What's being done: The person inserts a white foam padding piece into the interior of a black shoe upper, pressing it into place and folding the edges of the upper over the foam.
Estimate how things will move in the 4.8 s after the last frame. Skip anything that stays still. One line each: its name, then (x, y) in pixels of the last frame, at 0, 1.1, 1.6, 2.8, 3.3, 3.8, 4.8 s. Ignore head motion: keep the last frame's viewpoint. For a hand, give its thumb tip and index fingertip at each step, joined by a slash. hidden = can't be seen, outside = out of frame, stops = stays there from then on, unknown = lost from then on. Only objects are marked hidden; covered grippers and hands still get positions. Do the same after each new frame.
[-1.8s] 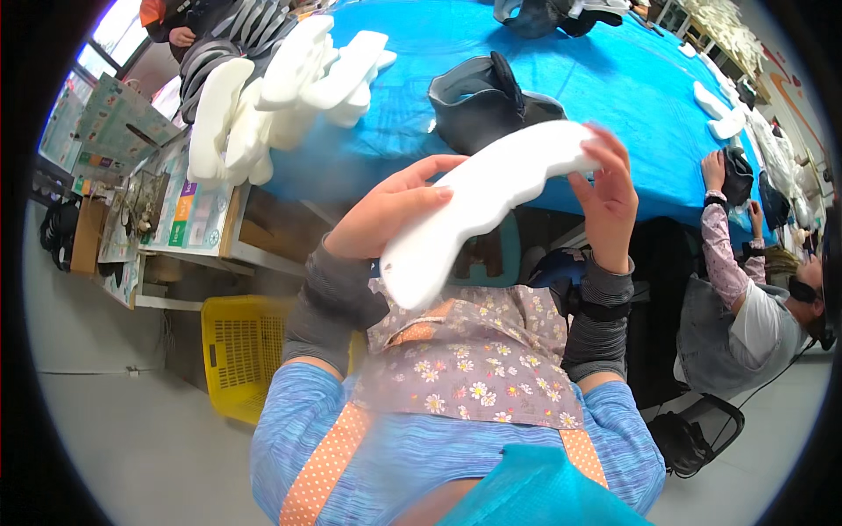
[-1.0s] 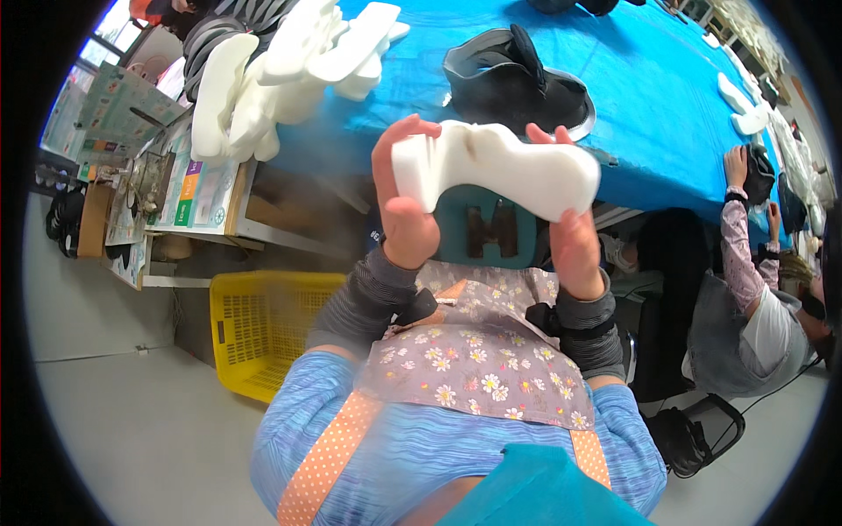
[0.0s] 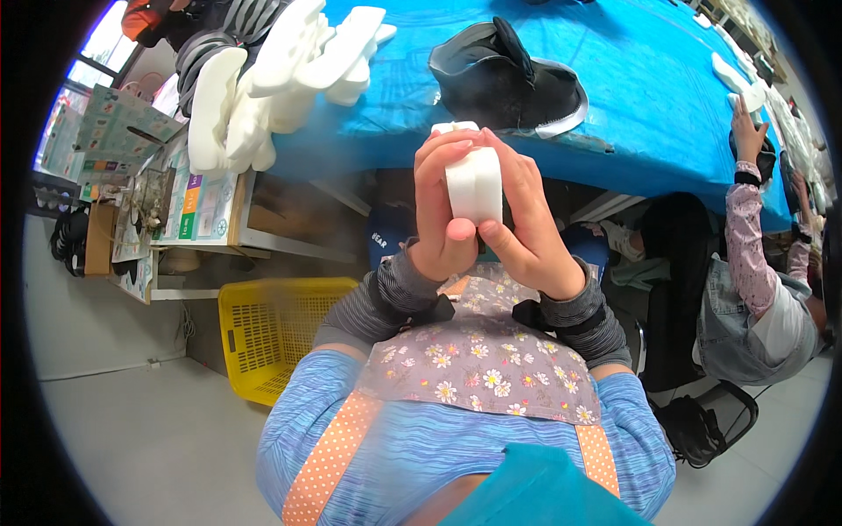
white foam padding piece: (472, 174) (548, 159) (518, 187) (438, 114) (489, 124) (504, 111) (493, 116)
black shoe upper: (505, 82) (511, 81) (502, 83) (485, 159) (487, 144) (498, 133) (489, 130)
left hand: (457, 242)/(455, 139) (443, 74)/(417, 64) (426, 59)/(420, 50) (444, 117)/(441, 93) (453, 111)/(451, 82) (447, 96)/(452, 74) (440, 107)/(450, 84)
right hand: (474, 226)/(484, 139) (592, 166)/(583, 143) (555, 188)/(551, 167) (464, 118)/(465, 93) (519, 143)/(519, 106) (529, 130)/(535, 103) (517, 140)/(521, 110)

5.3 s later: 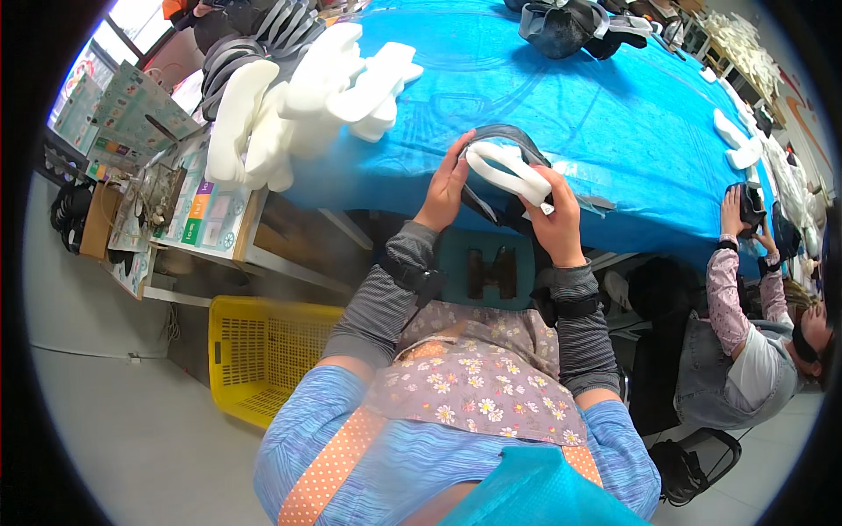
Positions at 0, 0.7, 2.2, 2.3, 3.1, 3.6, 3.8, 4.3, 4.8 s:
white foam padding piece: (508, 172) (504, 171) (491, 177) (492, 176) (494, 178) (503, 175) (499, 176) (498, 171) (488, 158)
black shoe upper: (505, 183) (509, 180) (520, 180) (521, 178) (527, 182) (534, 183) (528, 180) (520, 183) (513, 180)
right hand: (524, 194)/(535, 168) (518, 193)/(528, 171) (501, 201)/(516, 176) (502, 200)/(516, 175) (505, 198)/(514, 191) (506, 194)/(515, 195) (504, 192)/(513, 196) (498, 193)/(513, 189) (502, 188)/(509, 182)

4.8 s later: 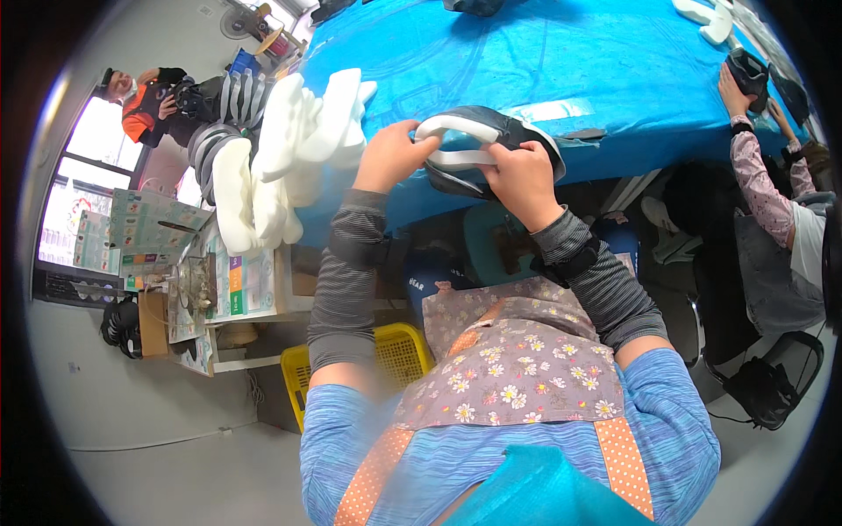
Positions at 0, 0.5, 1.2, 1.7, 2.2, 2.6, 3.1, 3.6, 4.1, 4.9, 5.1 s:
white foam padding piece: (457, 141) (446, 133) (444, 136) (448, 135) (447, 136) (441, 135) (439, 140) (439, 142) (441, 140) (454, 201) (449, 219)
black shoe upper: (489, 151) (484, 153) (487, 151) (485, 151) (489, 149) (486, 149) (483, 150) (487, 147) (486, 143) (534, 168) (521, 177)
left hand: (435, 139)/(421, 138) (421, 133)/(413, 122) (433, 169)/(441, 139) (436, 152)/(435, 144) (436, 146)/(433, 139) (453, 175)/(458, 142) (453, 174)/(449, 153) (455, 181)/(450, 162) (459, 192)/(469, 166) (508, 239)/(506, 223) (495, 253)/(486, 234)
right hand: (481, 163)/(486, 155) (483, 148)/(482, 154) (466, 153)/(472, 158) (471, 157)/(476, 150) (479, 159)/(474, 155) (473, 166)/(476, 167) (474, 164)/(475, 167) (473, 172)/(478, 173) (471, 169)/(478, 171) (576, 147)/(561, 142) (575, 159)/(560, 153)

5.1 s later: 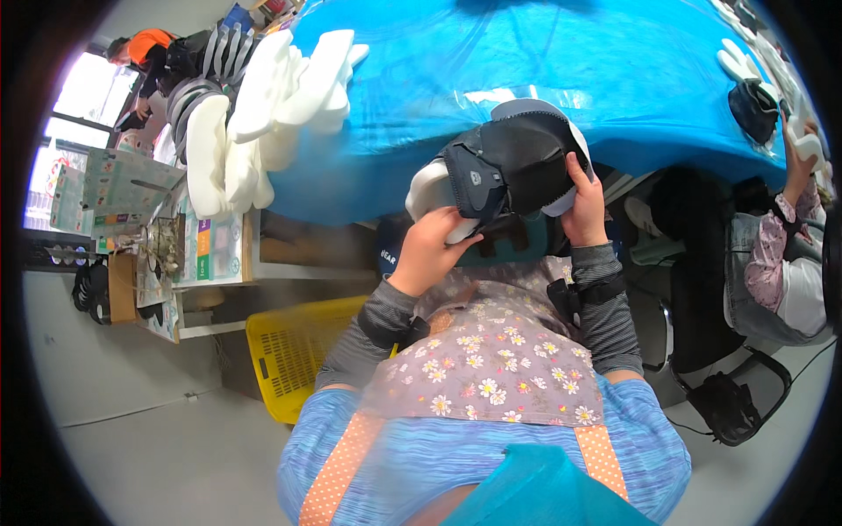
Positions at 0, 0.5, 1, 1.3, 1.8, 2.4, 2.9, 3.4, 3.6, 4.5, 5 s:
white foam padding piece: (432, 197) (405, 217) (376, 240) (415, 190) (460, 183) (463, 175) (469, 175) (474, 198) (476, 197) (433, 123) hidden
black shoe upper: (513, 164) (457, 179) (469, 182) (526, 186) (554, 190) (548, 192) (546, 193) (548, 202) (549, 203) (538, 144) (510, 168)
left hand: (476, 239)/(469, 218) (442, 238)/(437, 225) (428, 274)/(414, 252) (483, 240)/(471, 222) (524, 238)/(513, 183) (489, 229)/(485, 181) (495, 227)/(483, 196) (491, 272)/(464, 262) (488, 289)/(464, 256) (514, 243)/(481, 170) (436, 168)/(442, 146)
right hand: (572, 155)/(557, 146) (496, 182)/(504, 181) (552, 148)/(528, 139) (609, 145)/(582, 128) (631, 163)/(605, 143) (629, 166)/(605, 148) (625, 168)/(601, 151) (624, 168)/(598, 152) (625, 166)/(598, 148) (599, 163)/(589, 135) (563, 213)/(561, 191)

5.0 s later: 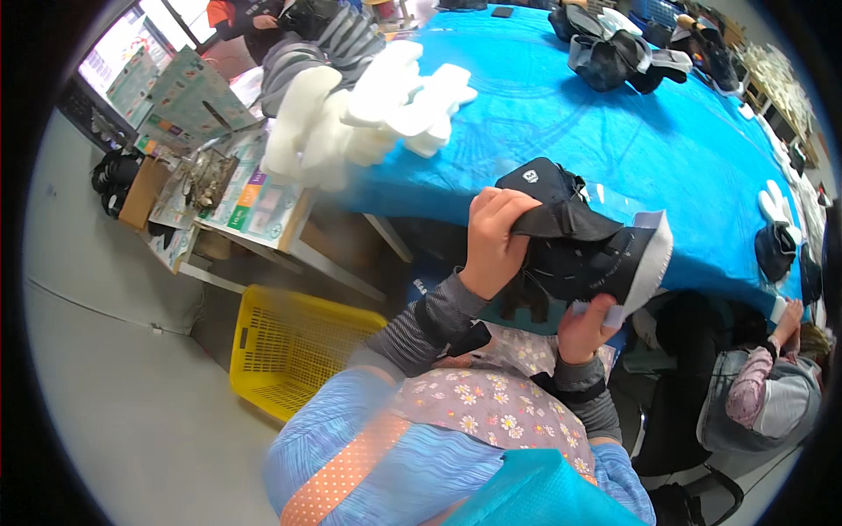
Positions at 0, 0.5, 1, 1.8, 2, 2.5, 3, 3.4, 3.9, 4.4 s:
white foam padding piece: hidden hidden hidden (584, 176) (577, 184) (558, 240) (533, 299) (549, 280) (521, 278) (508, 269)
black shoe upper: (579, 241) (554, 226) (585, 257) (595, 239) (594, 241) (597, 254) (593, 295) (583, 278) (558, 276) (539, 274)
left hand: (523, 219)/(536, 204) (388, 160)/(410, 160) (415, 189)/(443, 193) (525, 302)/(514, 278) (526, 284)/(516, 277) (470, 242)/(468, 241) (504, 258)/(488, 272) (469, 233)/(479, 241) (463, 234)/(493, 229) (423, 218)/(453, 212)
right hand: (606, 289)/(607, 273) (630, 302)/(636, 262) (656, 317)/(684, 285) (678, 294)/(671, 262) (677, 295)/(668, 263) (681, 299)/(671, 272) (690, 305)/(677, 276) (678, 303)/(668, 284) (584, 301)/(579, 286) (538, 306)/(544, 286)

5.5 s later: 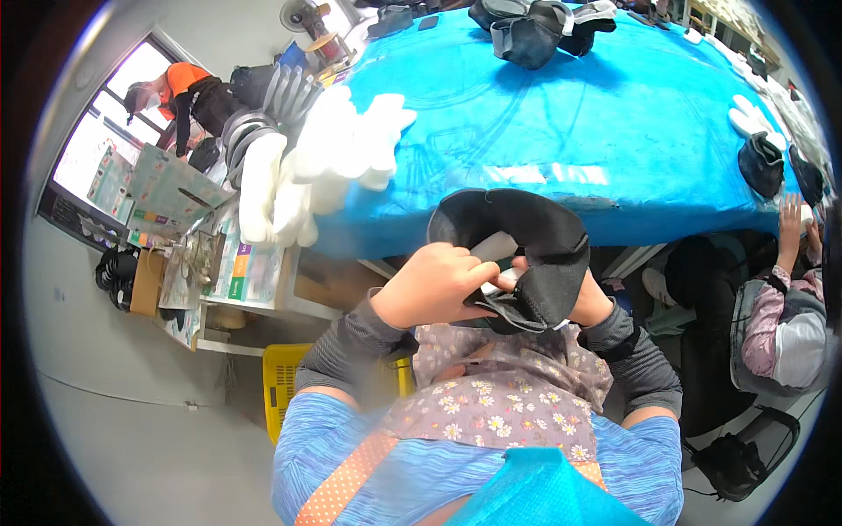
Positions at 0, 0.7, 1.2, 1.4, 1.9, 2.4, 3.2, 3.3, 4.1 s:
black shoe upper: (516, 258) (512, 264) (508, 263) (504, 261) (510, 265) (499, 263) (500, 264) (500, 263) (501, 271)
left hand: (478, 308)/(497, 275) (480, 294)/(494, 282) (498, 284)/(493, 267) (496, 274)/(490, 263) (508, 256)/(491, 256) (494, 257)/(489, 254) (495, 260)/(495, 254) (494, 260)/(495, 253) (494, 268)/(492, 261)
right hand: (518, 292)/(503, 279) (528, 279)/(514, 257) (519, 275)/(515, 263) (514, 271)/(513, 262) (510, 257)/(517, 261) (502, 254)/(511, 254) (503, 255)/(507, 262) (500, 254)/(505, 259) (507, 259)/(514, 269)

